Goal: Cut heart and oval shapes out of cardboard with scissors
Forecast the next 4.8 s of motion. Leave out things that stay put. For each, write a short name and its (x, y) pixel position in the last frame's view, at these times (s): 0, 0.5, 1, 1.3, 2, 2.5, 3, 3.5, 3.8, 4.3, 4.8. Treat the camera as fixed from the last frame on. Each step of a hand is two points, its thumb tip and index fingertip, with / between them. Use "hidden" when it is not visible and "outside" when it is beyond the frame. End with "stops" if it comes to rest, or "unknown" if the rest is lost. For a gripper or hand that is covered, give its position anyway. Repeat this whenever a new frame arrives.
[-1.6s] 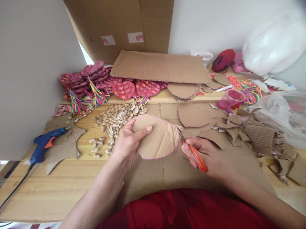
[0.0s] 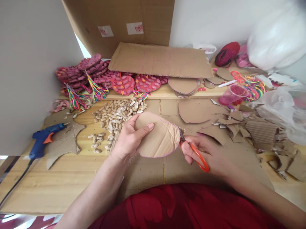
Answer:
rounded cardboard cutout: (157, 135) (157, 135) (157, 135) (156, 136) (157, 137) (156, 137) (157, 140) (156, 141) (156, 142) (153, 143) (153, 146)
orange-handled scissors: (193, 148) (192, 147) (192, 146) (192, 149) (193, 150) (193, 151) (193, 152) (192, 154) (192, 154) (189, 155) (188, 158)
left hand: (155, 126)/(149, 116) (154, 125)/(148, 116) (155, 126)/(149, 116) (153, 125)/(147, 116) (154, 129)/(150, 118) (154, 128)/(149, 118) (156, 129)/(151, 120) (155, 131)/(151, 122) (156, 132)/(152, 123) (154, 133)/(152, 123) (155, 136)/(154, 128)
right hand: (180, 144)/(191, 157) (180, 144)/(192, 156) (179, 146)/(193, 156) (179, 149)/(196, 156) (180, 151)/(196, 160) (179, 153)/(196, 160) (180, 153)/(197, 160) (179, 156)/(195, 162) (179, 154)/(196, 164) (176, 158)/(194, 163) (175, 158)/(194, 165)

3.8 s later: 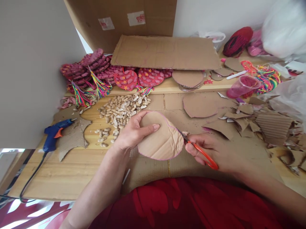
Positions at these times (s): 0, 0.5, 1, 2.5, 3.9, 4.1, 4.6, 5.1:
rounded cardboard cutout: (161, 136) (157, 137) (157, 140) (155, 140) (163, 143) (168, 146) (171, 123) (160, 121)
orange-handled scissors: (197, 148) (195, 149) (194, 152) (188, 152) (199, 129) (194, 135) (197, 134) (204, 158)
left hand: (160, 127)/(156, 117) (158, 128)/(156, 117) (159, 131)/(158, 122) (160, 131)/(157, 122) (166, 133)/(166, 118) (169, 133)/(168, 118) (166, 121)/(159, 107) (155, 116)/(153, 102)
right hand: (184, 148)/(201, 158) (181, 151)/(200, 157) (180, 152)/(199, 159) (177, 155)/(192, 162) (186, 134)/(189, 137) (181, 139)/(188, 143) (182, 134)/(184, 141) (192, 168)/(206, 167)

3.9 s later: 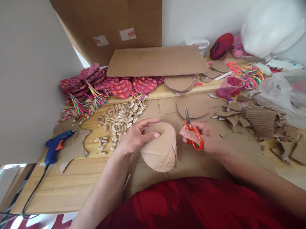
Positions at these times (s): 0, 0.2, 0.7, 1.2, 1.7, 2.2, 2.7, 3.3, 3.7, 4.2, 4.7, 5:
rounded cardboard cutout: (159, 146) (164, 148) (166, 126) (154, 125) (155, 134) (156, 137) stops
orange-handled scissors: (191, 129) (187, 136) (190, 134) (198, 157) (190, 166) (185, 163) stops
left hand: (161, 136)/(160, 121) (164, 136)/(163, 121) (160, 125)/(153, 112) (149, 121)/(147, 108) (152, 128)/(153, 115) (153, 130)/(156, 118) stops
right hand: (179, 135)/(183, 138) (175, 140)/(183, 143) (176, 135)/(179, 142) (188, 167)/(202, 165) (183, 181)/(194, 173) (177, 177)/(190, 170) (178, 181)/(186, 171) (177, 181)/(188, 170) (174, 175)/(187, 172) (172, 175)/(187, 171) (174, 175)/(189, 168) (174, 173)/(188, 169)

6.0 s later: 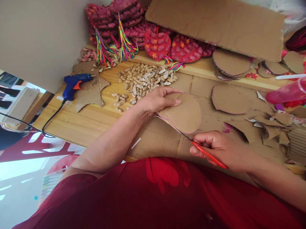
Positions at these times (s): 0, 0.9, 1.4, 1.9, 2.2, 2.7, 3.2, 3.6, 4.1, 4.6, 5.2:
orange-handled scissors: (201, 149) (200, 144) (199, 143) (198, 142) (197, 142) (197, 145) (200, 143) (198, 144) stops
left hand: (183, 104)/(186, 95) (184, 101)/(184, 92) (184, 99)/(183, 88) (185, 99)/(184, 89) (184, 99)/(183, 88) (185, 102)/(185, 92) (185, 101)/(186, 91) stops
right hand: (187, 153)/(206, 156) (187, 148)/(203, 153) (187, 145)/(202, 151) (185, 144)/(201, 150) (184, 143)/(198, 150) (183, 147)/(201, 152) (184, 148)/(203, 153) (185, 148)/(201, 152) (184, 145)/(199, 150) stops

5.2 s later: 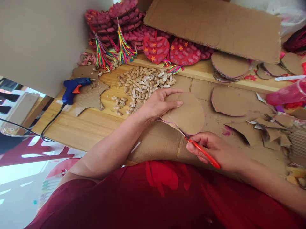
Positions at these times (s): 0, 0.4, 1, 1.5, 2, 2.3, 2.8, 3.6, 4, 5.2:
rounded cardboard cutout: (183, 113) (183, 114) (183, 111) (183, 111) (183, 112) (183, 112) (183, 113) (181, 112) (182, 101) (186, 92)
orange-handled scissors: (197, 146) (197, 147) (197, 145) (196, 145) (196, 145) (196, 144) (194, 145) (192, 144) (194, 149) (291, 140)
left hand: (185, 104)/(185, 93) (185, 105)/(185, 93) (184, 102)/(184, 91) (184, 102)/(184, 91) (184, 102)/(184, 92) (184, 103)/(184, 92) (184, 104)/(185, 94) (183, 104)/(184, 93) (181, 93)/(179, 83) (182, 87)/(175, 82)
right hand: (184, 150)/(200, 154) (184, 150)/(201, 154) (184, 147)/(200, 154) (183, 146)/(198, 153) (183, 145)/(199, 153) (182, 144)/(199, 152) (181, 144)/(199, 154) (179, 145)/(196, 155) (180, 153)/(198, 157) unknown

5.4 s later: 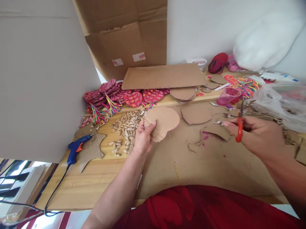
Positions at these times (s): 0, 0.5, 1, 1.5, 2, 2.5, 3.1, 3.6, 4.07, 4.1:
rounded cardboard cutout: (162, 123) (166, 125) (162, 122) (167, 132) (169, 136) (171, 139) (172, 139) (171, 139) (170, 136) (170, 136)
orange-handled scissors: (240, 122) (190, 133) (198, 156) (192, 163) (192, 166) (192, 170) stops
left hand: (156, 121)/(152, 118) (160, 125)/(154, 119) (156, 122)/(147, 114) (162, 128)/(158, 120) (166, 131)/(163, 123) (168, 134)/(166, 126) (168, 134)/(166, 126) (168, 134)/(166, 126) stops
right hand: (219, 123)/(224, 128) (176, 134)/(179, 138) (190, 162)/(198, 159) (185, 174)/(196, 170) (183, 178)/(197, 175) (182, 180)/(200, 176) (182, 177)/(202, 174) (180, 174)/(202, 173) (181, 177)/(198, 174) (181, 177)/(198, 174)

